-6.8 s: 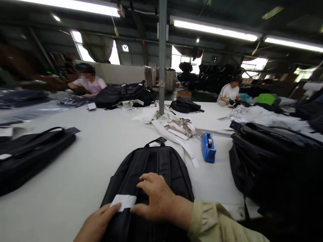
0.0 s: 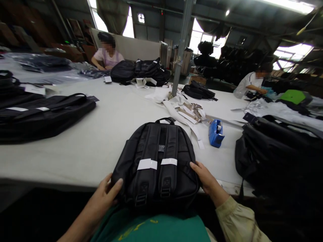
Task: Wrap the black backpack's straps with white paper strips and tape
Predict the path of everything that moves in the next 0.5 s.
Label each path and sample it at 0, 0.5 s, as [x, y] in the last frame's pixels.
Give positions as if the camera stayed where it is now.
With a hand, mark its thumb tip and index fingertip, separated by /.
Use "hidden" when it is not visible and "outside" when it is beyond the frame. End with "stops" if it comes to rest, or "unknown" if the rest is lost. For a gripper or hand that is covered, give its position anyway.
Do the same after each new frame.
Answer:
black backpack: [157, 164] [148, 150]
white paper strip: [147, 164] [133, 143]
left hand: [115, 180]/[110, 174] [119, 177]/[123, 173]
right hand: [192, 164]/[190, 163] [175, 158]/[172, 159]

